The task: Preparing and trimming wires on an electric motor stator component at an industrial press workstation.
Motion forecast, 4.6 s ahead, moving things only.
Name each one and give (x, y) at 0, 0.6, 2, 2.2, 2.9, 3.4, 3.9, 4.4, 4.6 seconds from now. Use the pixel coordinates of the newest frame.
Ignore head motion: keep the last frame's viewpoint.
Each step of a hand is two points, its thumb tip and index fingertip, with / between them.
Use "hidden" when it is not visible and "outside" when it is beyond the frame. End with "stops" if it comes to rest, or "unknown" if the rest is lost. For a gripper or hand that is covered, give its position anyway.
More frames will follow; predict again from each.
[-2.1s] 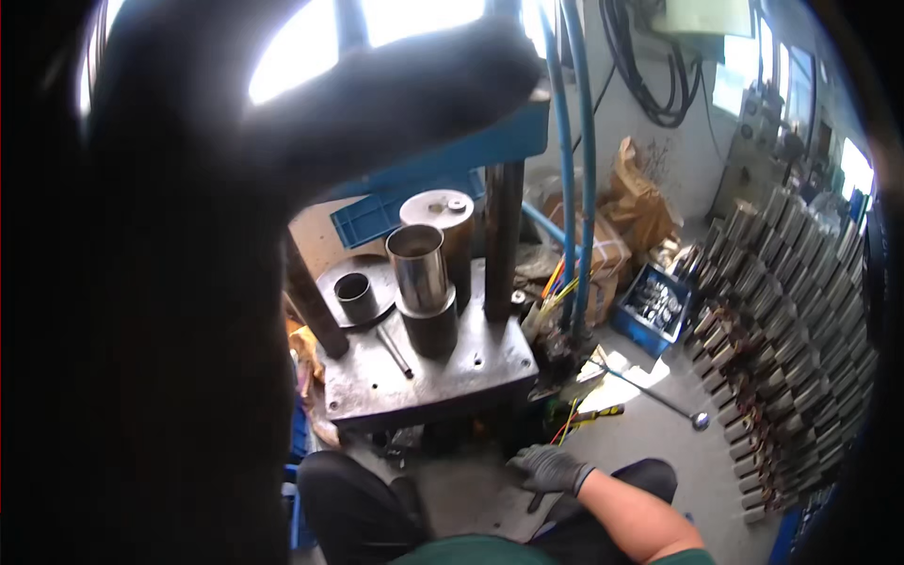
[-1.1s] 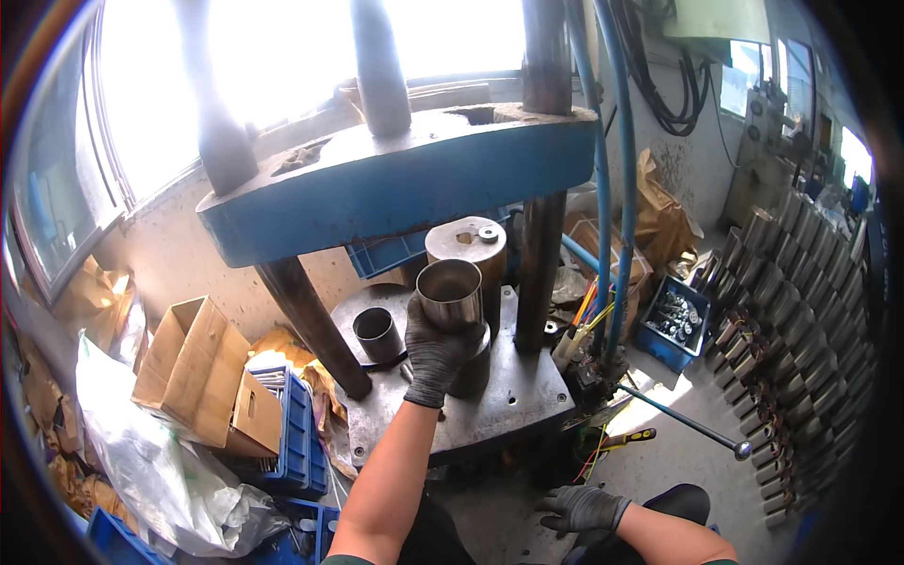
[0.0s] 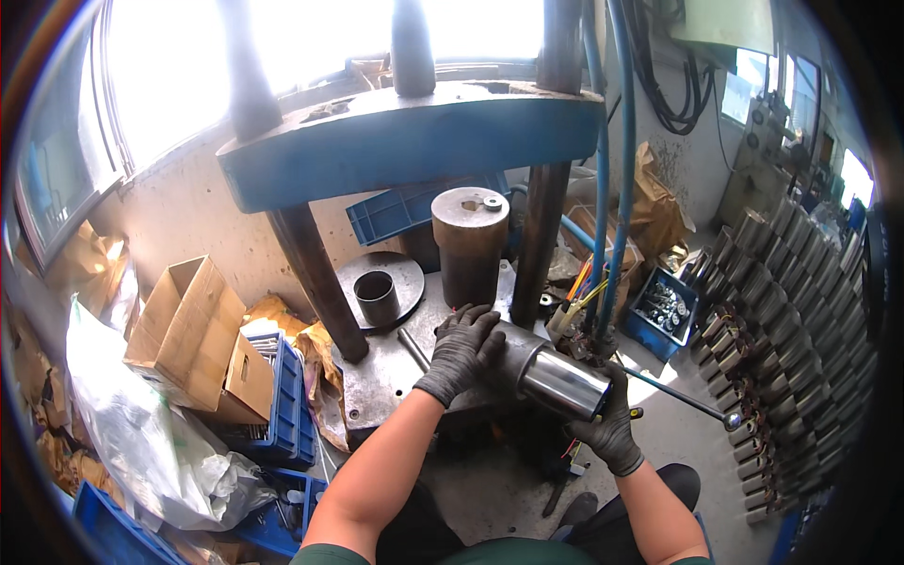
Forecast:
shiny steel tube: (566, 386) (575, 397) (582, 388) (569, 419) hidden hidden hidden hidden hidden
wide dark steel sleeve: (506, 357) (521, 366) (514, 355) (514, 355) (514, 355) (512, 362) (550, 448) (625, 467) (607, 445)
thick-walled grey steel cylinder: hidden (485, 334) (454, 337) (469, 336) (468, 340) (454, 342) (447, 351) (467, 361) (467, 364)
left hand: (503, 339)/(496, 308) (499, 333)/(480, 306) (459, 313)/(457, 309) (478, 321)/(468, 309) (456, 320)/(453, 309) (438, 311)/(439, 303) (419, 314)/(421, 311) (438, 318)/(440, 315) (432, 324)/(437, 321)
right hand: (560, 432)/(601, 367) (578, 434)/(607, 386) (606, 386)/(599, 374) (596, 405)/(589, 398) (525, 457)/(527, 450) (548, 355)/(543, 352) (577, 437)/(568, 433) (617, 470)/(622, 466) (606, 445)/(603, 435)

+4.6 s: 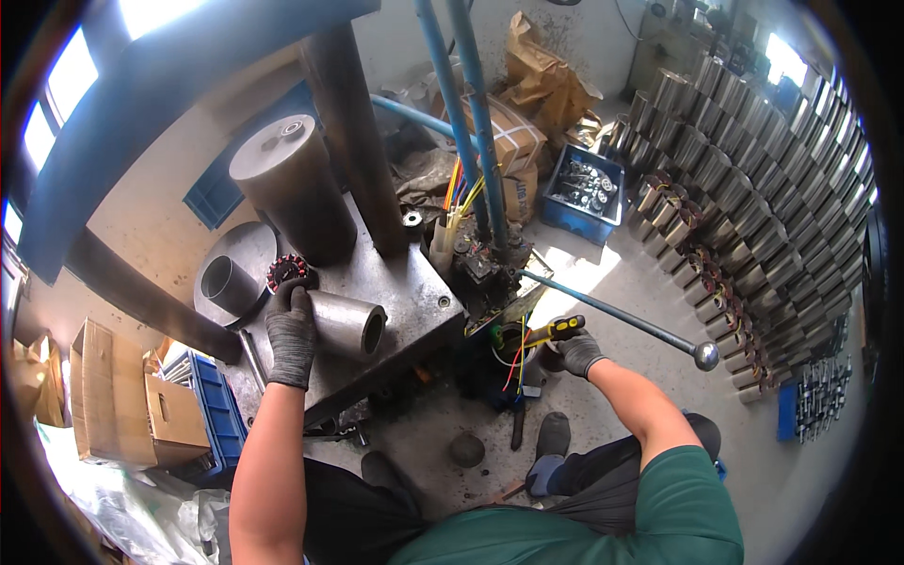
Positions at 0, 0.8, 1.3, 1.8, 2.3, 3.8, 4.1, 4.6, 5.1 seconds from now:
wide dark steel sleeve: (552, 355) (540, 336) stops
thick-walled grey steel cylinder: (346, 323) (316, 322) (301, 340) (299, 330) (228, 462) hidden hidden hidden hidden
motor stator with red windings: (290, 275) (290, 275) (290, 275) (290, 275) (290, 275) (290, 275) (290, 275) (288, 285) (421, 371)
left hand: (290, 294)/(296, 287) (382, 324)/(377, 290) (281, 334)/(259, 301) (322, 367)/(302, 331) (234, 483)/(236, 475) (303, 370)/(302, 366) (231, 401)/(227, 398) (310, 294)/(299, 282) (395, 362)/(400, 343)
right hand: (552, 354)/(545, 343) (504, 451)/(497, 422) (495, 428)/(491, 410) (491, 395)/(485, 376) (574, 344)/(578, 329) (513, 417)/(510, 403) (467, 447)/(450, 409) (435, 433)/(424, 424) (468, 403)/(458, 362)

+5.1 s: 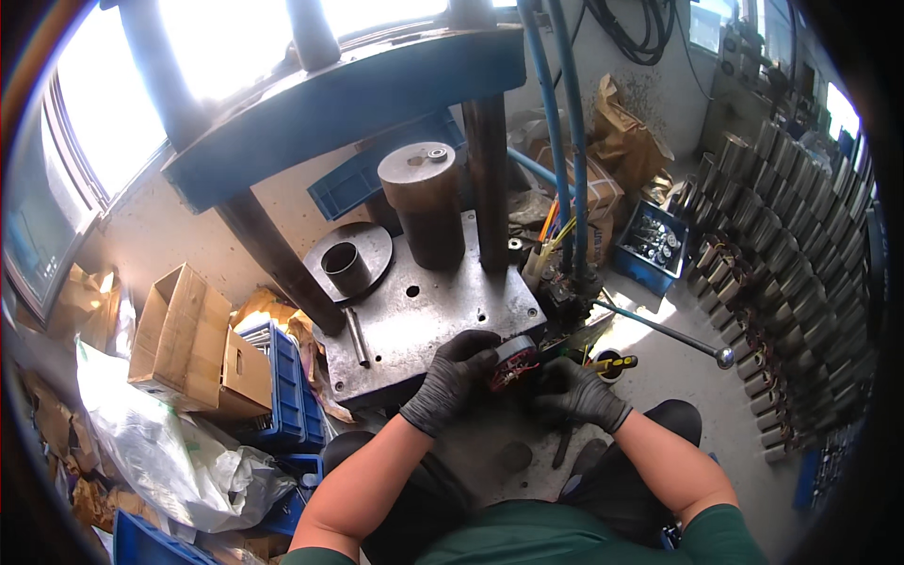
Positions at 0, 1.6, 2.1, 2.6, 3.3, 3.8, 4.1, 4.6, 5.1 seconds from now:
motor stator with red windings: (513, 363) (452, 327) (452, 327) (452, 327) (452, 327) (452, 329) (456, 338) (496, 351) (516, 343)
black-handled scissors: hidden hidden hidden (280, 500) (480, 363) (527, 356) (522, 362) (518, 336) (550, 327)
left hand: (494, 353)/(498, 340) (345, 483)/(343, 482) (341, 502)/(338, 503) (280, 516)/(277, 507) (469, 350)/(467, 324) (451, 356)/(449, 329) (469, 350)/(458, 330) (485, 352)/(484, 353) (495, 373)/(492, 353)
right hand: (540, 402)/(537, 369) (615, 342)/(624, 322) (546, 399)/(545, 388) (498, 410)/(489, 391) (515, 394)/(503, 365) (516, 377)/(507, 355) (513, 384)/(504, 366) (489, 383)/(475, 365) (518, 364)/(521, 328)

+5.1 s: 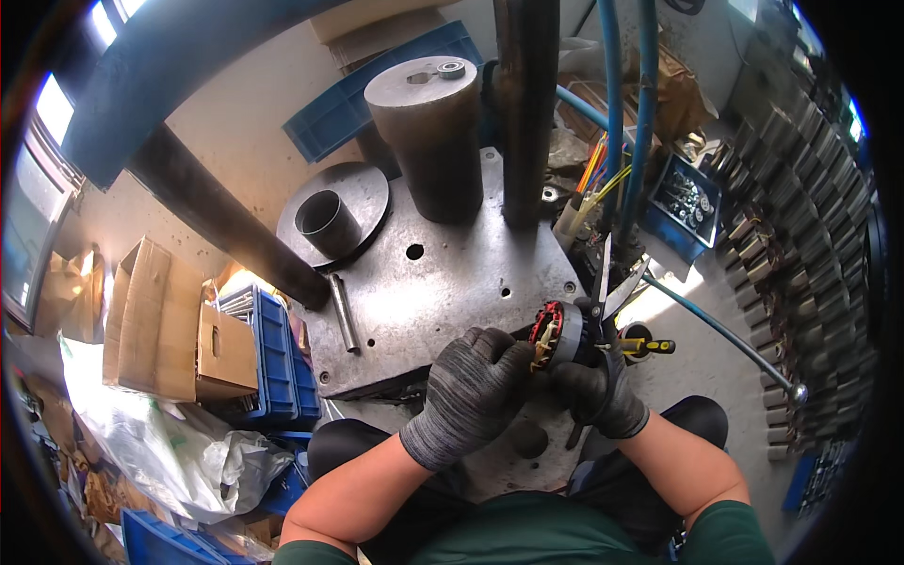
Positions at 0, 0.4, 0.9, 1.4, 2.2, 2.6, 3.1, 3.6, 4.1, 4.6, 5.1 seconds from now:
motor stator with red windings: (558, 336) (576, 309) (564, 332) (574, 327) (564, 346) (560, 347) (484, 306) (485, 305) (484, 305) (487, 302) hidden
black-handled scissors: (602, 316) (615, 302) (611, 309) (609, 306) (597, 320) (591, 324) (563, 361) (541, 380) (544, 373) (546, 372) (535, 375)
left hand: (526, 373)/(526, 351) (537, 414)/(539, 395) (523, 370)/(518, 351) (527, 403)/(528, 377) (532, 374)/(535, 359) (554, 387)/(544, 357) (490, 332)/(486, 304) (494, 338)/(486, 309) (493, 336)/(482, 308) (493, 329)/(482, 304) unknown
right hand: (558, 364)/(562, 311) (577, 327)/(576, 285) (575, 359)/(572, 297) (610, 332)/(571, 316) (587, 355)/(547, 346) (581, 356)/(544, 344) (563, 372)/(542, 363) (542, 393)/(514, 390) (556, 379)/(522, 383) (551, 380)/(520, 380) (518, 386)/(512, 372)

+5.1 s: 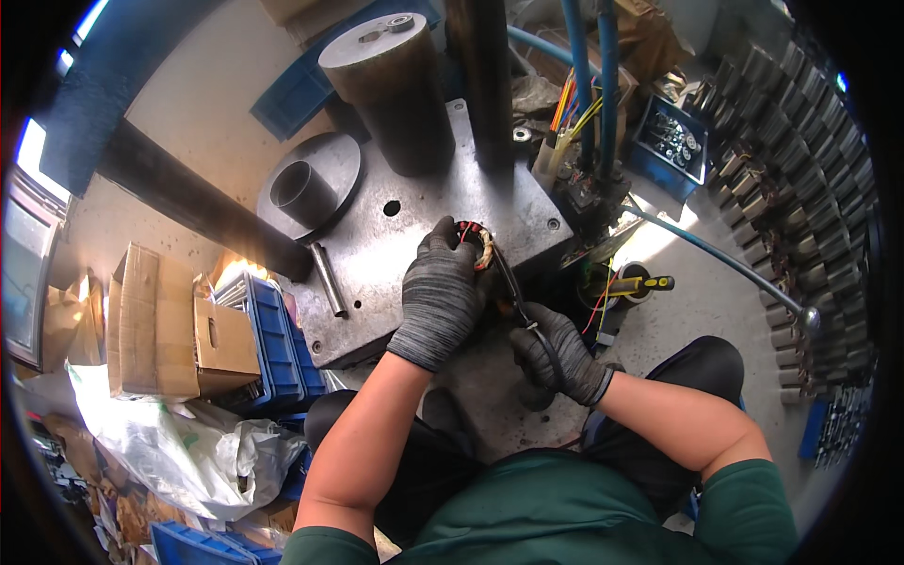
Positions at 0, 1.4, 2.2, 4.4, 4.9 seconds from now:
motor stator with red windings: hidden (469, 257) (470, 255) (546, 290) (576, 241)
black-handled scissors: (527, 319) (521, 261) (549, 265) (585, 250) (607, 219)
right hand: (510, 333)/(503, 319) (495, 277)/(505, 247) (523, 278)/(522, 270) (570, 297)/(551, 246) (619, 207)/(568, 211)

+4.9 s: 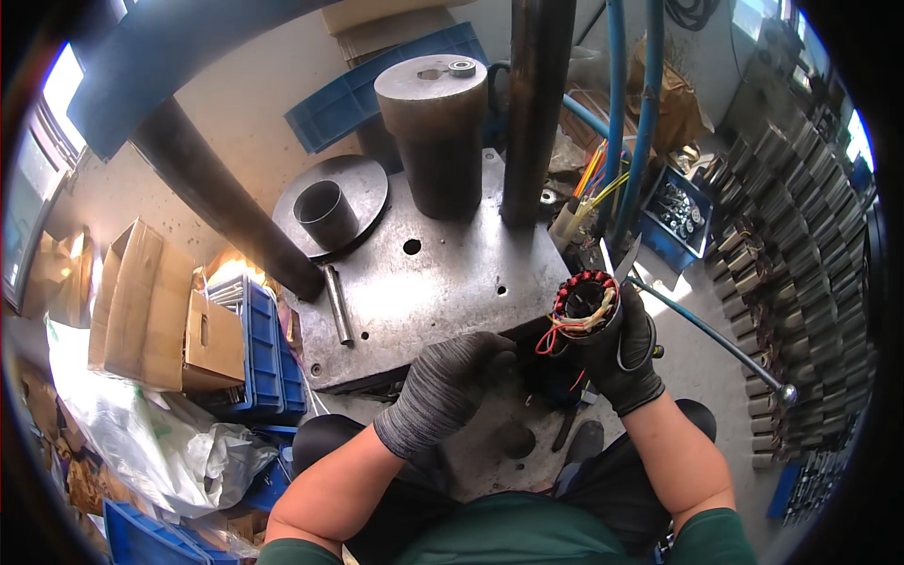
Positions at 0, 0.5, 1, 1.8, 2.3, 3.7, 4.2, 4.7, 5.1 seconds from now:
motor stator with red windings: (588, 307) (551, 322) (559, 317) (555, 325) (563, 327) (544, 364) (531, 385) (529, 375) (550, 344)
black-handled scissors: (619, 290) (581, 289) (598, 283) (602, 298) (617, 291) (561, 327) (537, 334) (540, 329) (572, 311)
left hand: (506, 373)/(509, 344) (517, 353)/(515, 335) (523, 366)/(525, 351) (517, 377)/(530, 354) (568, 381)/(551, 353) (546, 412)/(552, 394) (526, 369)/(517, 359) (509, 334)/(506, 317) (524, 380)/(538, 354)
right hand: (632, 281)/(584, 278) (589, 301)/(542, 309) (567, 314)/(554, 313) (551, 347)/(571, 282) (577, 336)/(584, 281) (561, 369)/(536, 330) (556, 349)/(511, 356) (564, 328)/(509, 345) (588, 307)/(537, 321)

